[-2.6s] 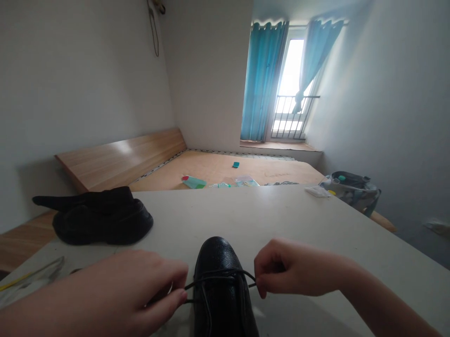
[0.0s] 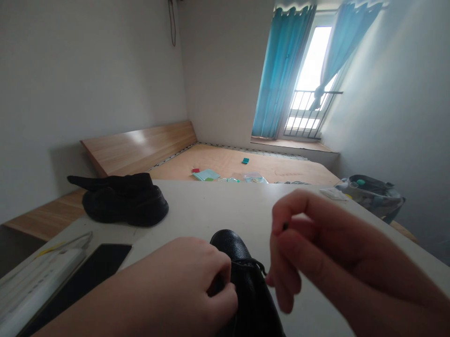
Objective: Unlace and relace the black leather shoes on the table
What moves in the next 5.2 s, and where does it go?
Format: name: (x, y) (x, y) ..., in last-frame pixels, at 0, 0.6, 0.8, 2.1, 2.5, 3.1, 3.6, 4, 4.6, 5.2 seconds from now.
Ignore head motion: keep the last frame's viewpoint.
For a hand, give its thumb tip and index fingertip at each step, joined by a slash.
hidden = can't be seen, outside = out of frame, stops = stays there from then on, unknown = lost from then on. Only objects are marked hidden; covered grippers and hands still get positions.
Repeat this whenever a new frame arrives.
black leather shoe with lace: (247, 293) (250, 296) (247, 297) (236, 304) (236, 304) (236, 304) (236, 304) (236, 304) (247, 302) (248, 301)
black shoelace: (252, 265) (243, 254) (233, 257) (228, 235) (233, 249) (227, 207) (231, 240) (232, 240) (234, 243) (229, 235)
left hand: (238, 292)/(220, 308) (234, 306)/(222, 320) (222, 303)/(220, 307) (226, 197)/(226, 213) (235, 211)/(238, 225) (192, 169)/(199, 180) (236, 216)/(232, 231) (229, 205)/(229, 218) outside/(269, 284) (261, 333)/(256, 272)
right hand: (273, 227)/(272, 247) (253, 176)/(256, 182) (239, 185)/(243, 189) (214, 217)/(236, 216) (215, 236)/(237, 232) (225, 216)/(235, 242) (257, 255)/(234, 244) (243, 257)/(254, 284) (233, 252)/(254, 274) (227, 239)/(246, 266)

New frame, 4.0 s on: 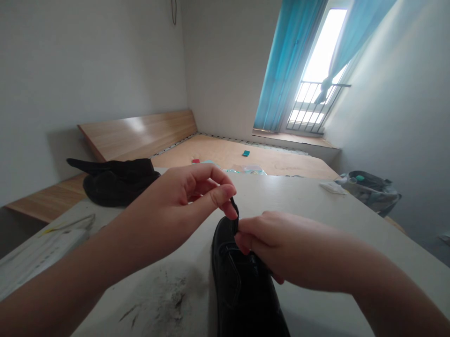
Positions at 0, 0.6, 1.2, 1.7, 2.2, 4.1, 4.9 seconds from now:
black leather shoe with lace: (243, 284) (250, 279) (250, 278) (248, 284) (254, 287) (251, 270) (251, 270)
black shoelace: (236, 223) (238, 225) (235, 216) (263, 233) (262, 204) (259, 247) (259, 248)
left hand: (235, 188)/(234, 201) (261, 310)/(269, 265) (261, 305)/(257, 254) (259, 244)/(262, 244) (263, 232)/(270, 248) (225, 270)/(217, 299) (238, 267)/(226, 295)
right hand: (245, 240)/(255, 264) (237, 233)/(257, 254) (232, 220)/(250, 246) (252, 195)/(258, 212) (268, 148)/(257, 161) (283, 279)/(285, 294) (279, 274)/(283, 289)

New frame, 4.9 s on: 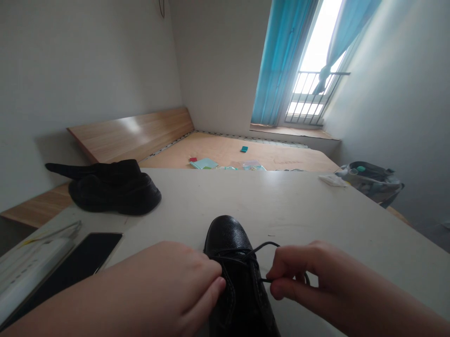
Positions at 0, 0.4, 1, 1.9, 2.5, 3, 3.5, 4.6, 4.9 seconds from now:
black leather shoe with lace: (240, 281) (243, 283) (238, 286) (235, 293) (233, 302) hidden hidden (239, 328) (244, 321)
black shoelace: (250, 254) (250, 254) (240, 256) (239, 257) (242, 257) (244, 307) hidden hidden hidden
left hand: (225, 278)/(214, 309) (229, 289)/(220, 292) (200, 295)/(208, 309) (205, 294)/(209, 323) (205, 294)/(207, 322) (232, 259)/(230, 276) (231, 217)/(232, 224) unknown
right hand: (272, 282)/(276, 300) (268, 286)/(267, 290) (267, 281)/(251, 294) unknown

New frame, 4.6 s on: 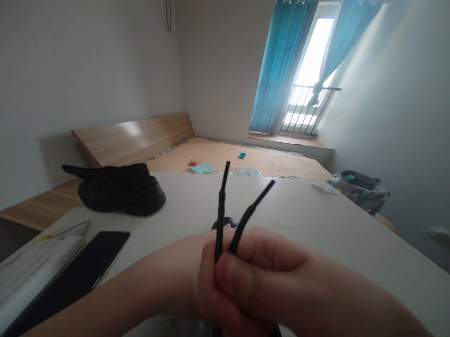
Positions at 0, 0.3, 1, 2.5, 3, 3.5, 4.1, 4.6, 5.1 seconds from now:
black shoelace: (226, 239) (250, 187) (250, 209) (228, 240) (237, 226) (241, 233) (234, 261) (237, 260) (239, 266)
right hand: (196, 265)/(228, 332) (232, 192)/(252, 241) (244, 178)/(246, 197) (228, 247)/(246, 256) (232, 252)/(232, 257) (250, 193)/(254, 208) (256, 239)/(255, 242) (250, 263)/(259, 268) (256, 272)/(276, 283)

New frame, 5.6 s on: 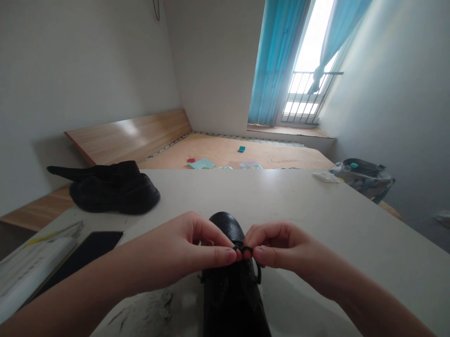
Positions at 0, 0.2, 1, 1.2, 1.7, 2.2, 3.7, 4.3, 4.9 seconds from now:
black shoelace: (240, 252) (243, 247) (235, 246) (233, 245) (235, 245) (231, 252) (237, 257) (233, 251) (230, 256)
left hand: (241, 257)/(237, 267) (244, 251)/(243, 262) (230, 249)/(237, 255) (229, 246)/(232, 248) (231, 246)/(228, 250) (228, 247)/(233, 242) (234, 264)/(238, 261) (230, 271)/(247, 276) (218, 262)/(219, 274)
right hand: (249, 256)/(249, 259) (246, 250)/(254, 260) (231, 251)/(233, 260) (232, 251)/(236, 263) (234, 252)/(244, 268) (235, 256)/(233, 267) (240, 258)/(240, 262) (235, 254)/(231, 265) (231, 256)/(237, 265)

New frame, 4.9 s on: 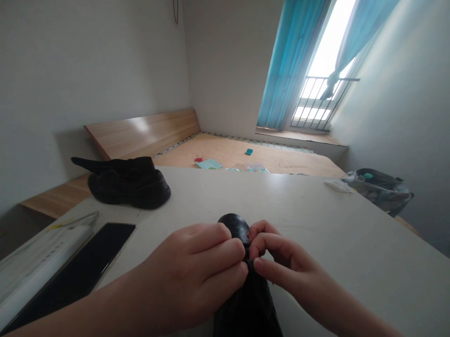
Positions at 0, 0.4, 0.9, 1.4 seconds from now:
black shoelace: (249, 259) (251, 263) (252, 266) (257, 267)
left hand: (239, 264)/(237, 276) (236, 257)/(232, 274) (234, 274)/(245, 287) (233, 291)/(226, 300)
right hand: (250, 259)/(254, 269) (256, 247)/(260, 260) (249, 262)/(256, 270) (261, 253)/(265, 275)

